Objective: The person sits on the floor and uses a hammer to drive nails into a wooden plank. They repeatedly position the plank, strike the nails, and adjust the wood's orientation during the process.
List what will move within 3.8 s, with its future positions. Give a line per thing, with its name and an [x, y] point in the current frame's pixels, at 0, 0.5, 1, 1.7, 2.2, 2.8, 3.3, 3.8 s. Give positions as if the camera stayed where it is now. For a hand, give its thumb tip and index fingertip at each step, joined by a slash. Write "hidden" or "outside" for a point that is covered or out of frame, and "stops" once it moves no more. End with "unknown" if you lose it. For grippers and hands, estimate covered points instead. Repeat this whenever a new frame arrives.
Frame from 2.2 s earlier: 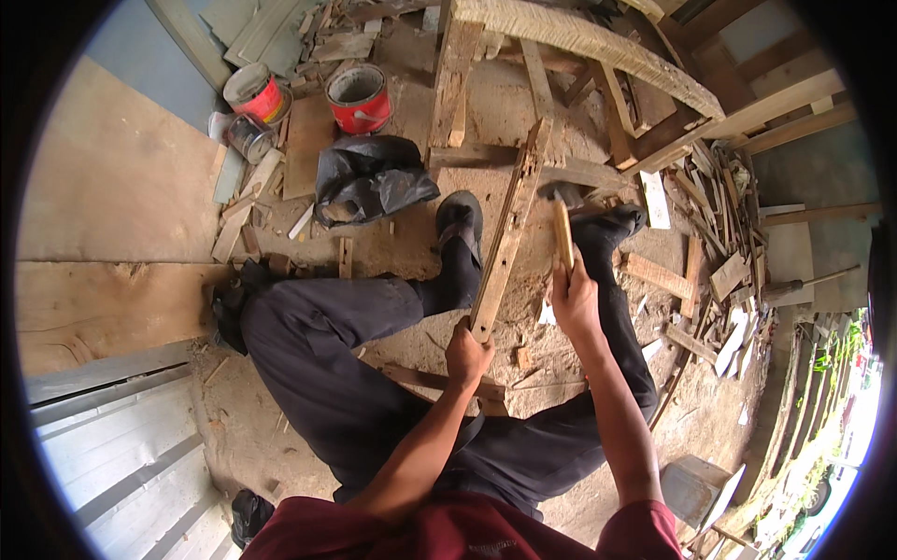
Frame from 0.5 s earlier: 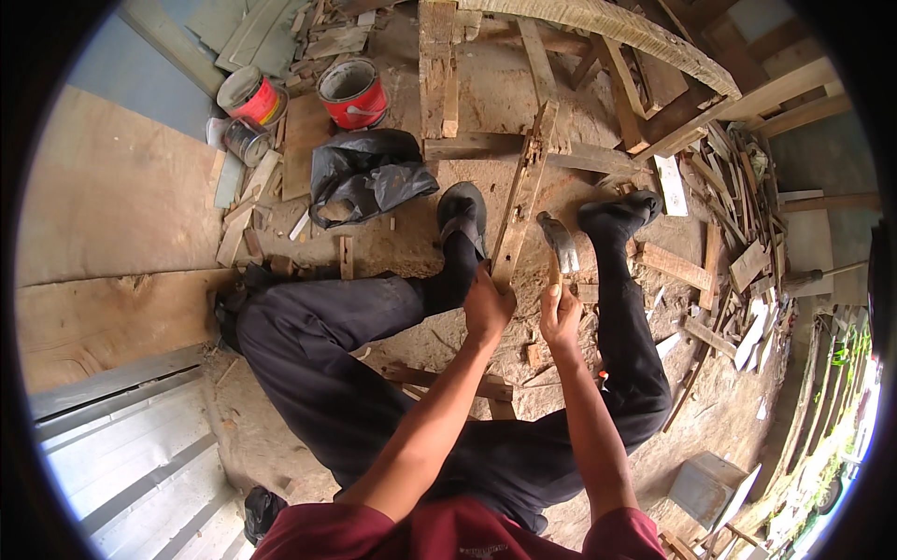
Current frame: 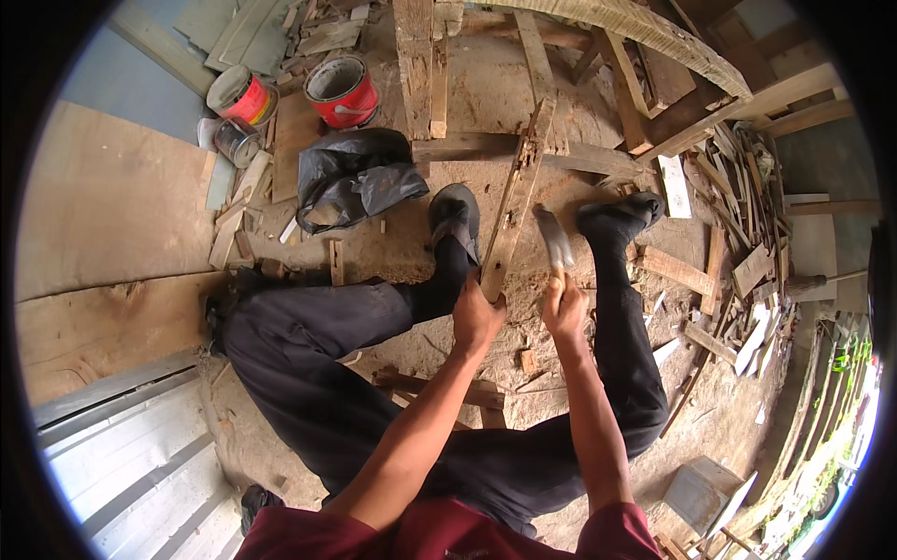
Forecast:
claw hammer with wooden handle: [556, 260] [553, 303] [564, 285] [532, 244] [583, 309] [521, 393] [527, 394] [514, 406]
wooden plank with holes: [516, 202] [514, 199] [518, 199] [519, 194] [519, 213] [479, 225] [490, 240] [501, 309]
left hand: [499, 292]/[481, 268] [498, 287]/[478, 265] [494, 285]/[479, 266] [492, 285]/[481, 265] [505, 298]/[505, 272] [434, 263]/[468, 260] [447, 282]/[468, 283] [583, 288]/[571, 255]
right hand: [548, 279]/[550, 285] [536, 296]/[543, 293] [540, 288]/[545, 279] [532, 272]/[534, 282] [563, 329]/[559, 341] [524, 429]/[524, 431] [533, 421]/[536, 422] [506, 445]/[523, 426]

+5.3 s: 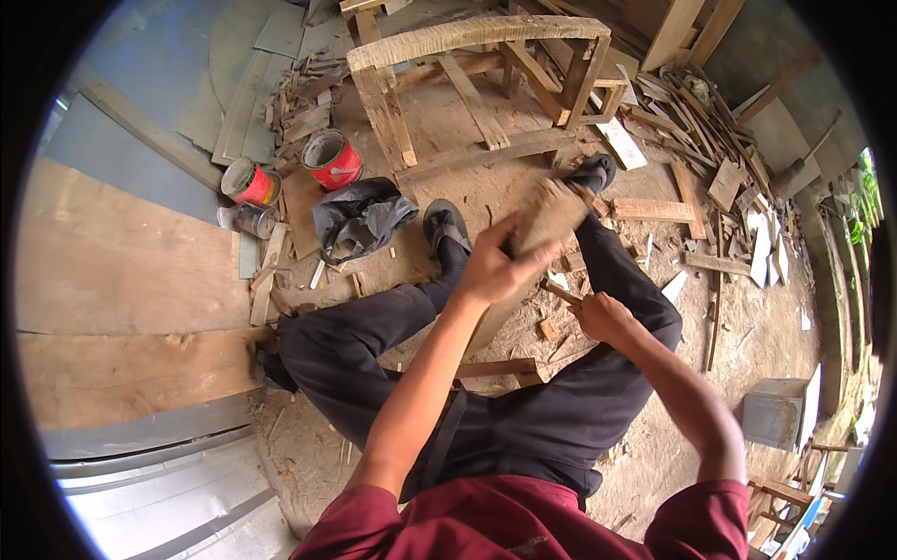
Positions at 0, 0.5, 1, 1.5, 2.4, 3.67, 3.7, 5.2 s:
claw hammer with wooden handle: [563, 293] [561, 300] [560, 301] [545, 308] [545, 308] [590, 296] [589, 296] [573, 296]
wooden plank with holes: [527, 259] [494, 167] [487, 229] [466, 258] [478, 268] stops
left hand: [558, 253]/[546, 218] [530, 60]/[504, 89] [503, 126]/[487, 163] [462, 168]/[445, 188] [453, 315]/[455, 316] [457, 303]/[460, 291] [459, 306]/[463, 295] [465, 224]/[461, 222]
right hand: [567, 309]/[587, 318] [565, 314]/[573, 328] [562, 312]/[570, 332] [546, 317]/[557, 332] [546, 316]/[561, 331] [584, 298]/[579, 310] [585, 299]/[580, 312] [570, 303]/[569, 321]

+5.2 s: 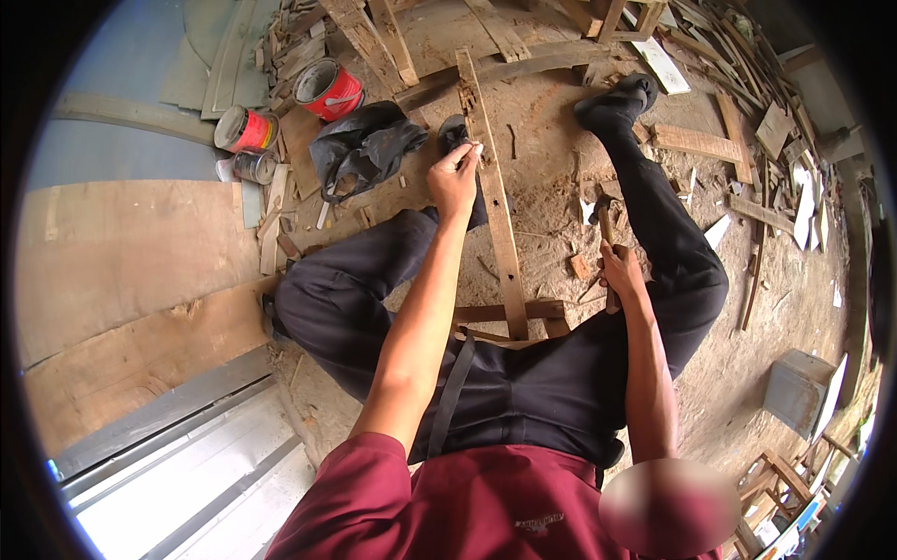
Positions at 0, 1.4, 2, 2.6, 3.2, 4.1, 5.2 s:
claw hammer with wooden handle: [607, 232] [522, 191] [574, 210] [512, 186] [545, 199] [504, 185] [526, 188]
left hand: [478, 148]/[473, 145] [488, 156]/[485, 152] [479, 156]/[478, 149] [481, 160]/[480, 153] [472, 149]/[474, 147] [481, 160]/[479, 153] [492, 165]/[490, 151]
right hand: [602, 240]/[601, 259] [524, 225]/[534, 220] [566, 240]/[566, 249] [516, 226]/[527, 216] [540, 237]/[546, 236] [509, 226]/[518, 218] [526, 223]/[536, 214]

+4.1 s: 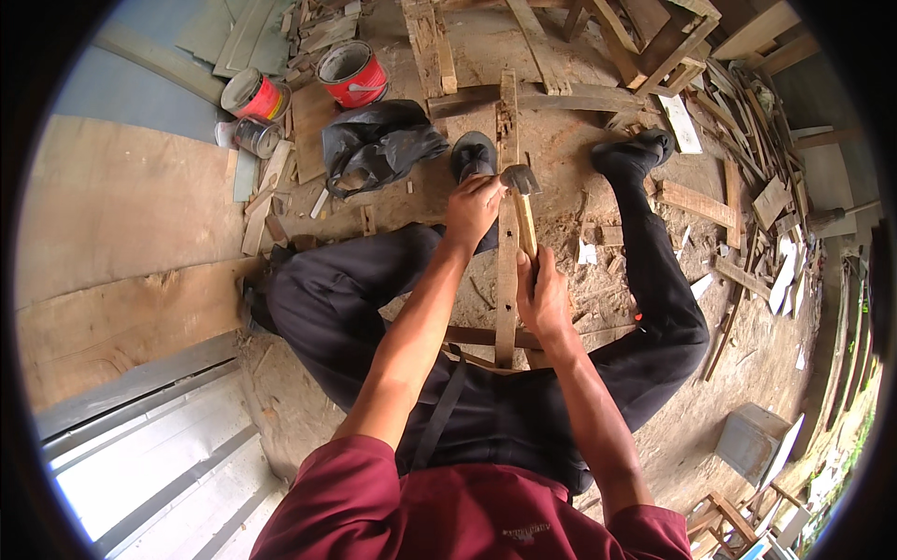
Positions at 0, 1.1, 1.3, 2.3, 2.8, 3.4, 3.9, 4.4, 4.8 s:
claw hammer with wooden handle: [526, 218] [546, 226] [540, 218] [525, 245] stops
wooden plank with holes: [507, 227] [510, 226] [509, 223] [487, 215] [497, 219] stops
small metal nail: hidden hidden hidden [454, 181] [472, 183] [500, 181] stops
left hand: [502, 186]/[503, 179] [511, 192]/[513, 178] [509, 190]/[512, 176] [462, 183]/[464, 189] [476, 185]/[479, 183] [499, 185]/[505, 175] [496, 192]/[503, 179] [495, 184]/[492, 168] [499, 183]/[499, 177]
right hand: [522, 260]/[532, 253] [539, 260]/[550, 253] [535, 256]/[546, 249] [477, 277]/[516, 275] [483, 277]/[516, 273] stops

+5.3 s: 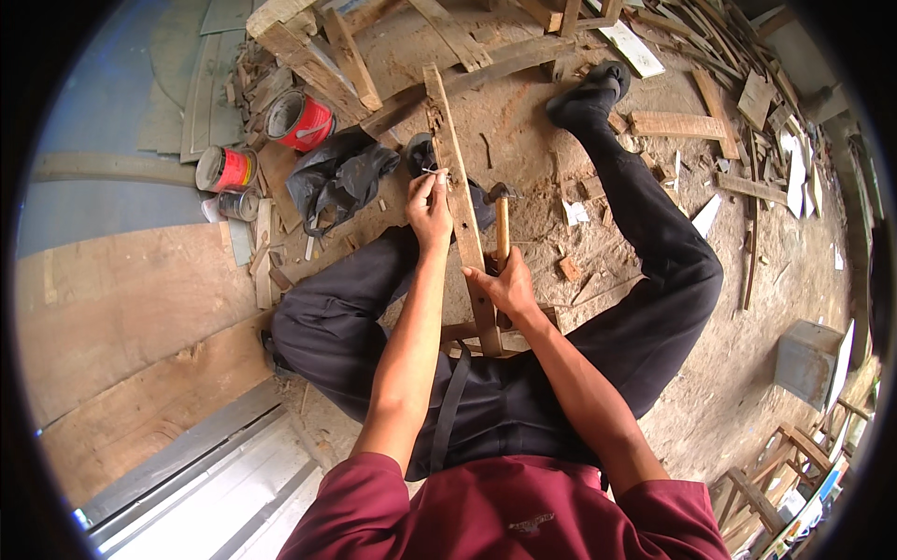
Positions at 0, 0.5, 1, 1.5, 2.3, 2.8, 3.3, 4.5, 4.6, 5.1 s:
claw hammer with wooden handle: [502, 230] [501, 229] [508, 217] [503, 226] [512, 231] [538, 158] [462, 41] [465, 74] [471, 70] [474, 71]
wooden plank with holes: [462, 213] [463, 211] [454, 210] [474, 205] [475, 213] [442, 198] [442, 190] [452, 196] [458, 193] [454, 202]
small metal nail: [433, 171] [440, 170] [430, 179] [438, 196] [446, 220] hidden hidden hidden hidden [424, 214]
left hand: [441, 177]/[444, 171] [445, 178]/[446, 171] [434, 184]/[434, 176] [453, 197]/[451, 196] [453, 216]/[459, 222] [420, 216]/[421, 207] [426, 212]/[435, 206] [433, 202]/[439, 204] [440, 200]/[446, 197] [436, 209]/[438, 213]
right hand: [466, 272]/[499, 255] [466, 272]/[498, 256] [481, 256]/[505, 248] [468, 272]/[502, 256] [486, 275]/[504, 255] [508, 180]/[521, 189] [468, 64]/[503, 37] [469, 88]/[497, 65] [475, 83]/[503, 68] [484, 85]/[501, 78]

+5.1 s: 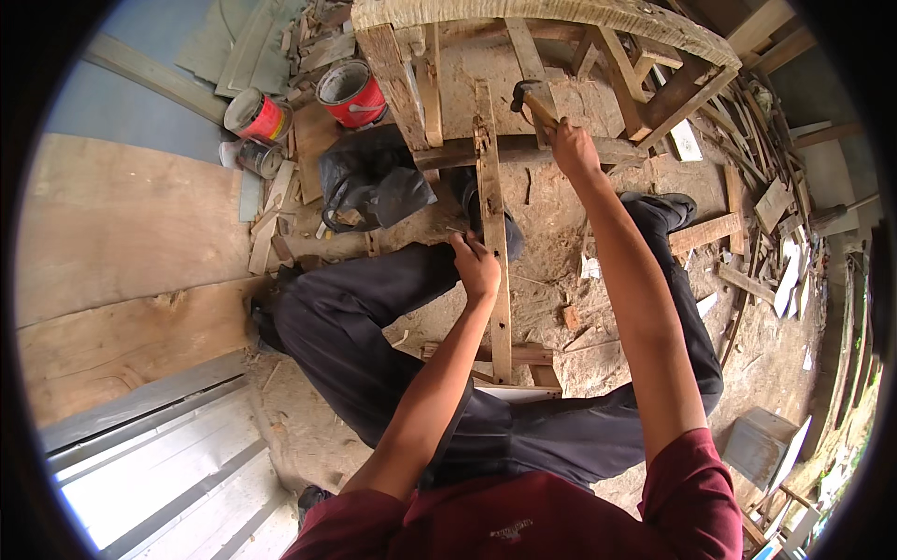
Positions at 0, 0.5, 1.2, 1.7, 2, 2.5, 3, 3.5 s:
claw hammer with wooden handle: [541, 112] [554, 210] [558, 261] [571, 253] [569, 264] [563, 271] [553, 262] [551, 259]
wooden plank with holes: [493, 231] [494, 231] [519, 233] [518, 234] [516, 242] stops
small metal nail: [457, 232] [460, 231] [491, 228] [486, 225] [485, 205] [508, 197] [512, 203] [516, 206]
left hand: [471, 231]/[470, 235] [475, 234]/[476, 236] [504, 231]/[501, 234] [499, 229]/[497, 231] [497, 209]/[501, 207] [510, 203]/[514, 196] [509, 213]/[515, 204] [512, 213]/[519, 204]
right hand: [547, 128]/[561, 127] [547, 230]/[559, 242] [539, 273]/[548, 285] [559, 272]/[560, 278] [553, 293]/[560, 290] [552, 298]/[559, 297] [538, 287]/[551, 288] [539, 284]/[549, 296]

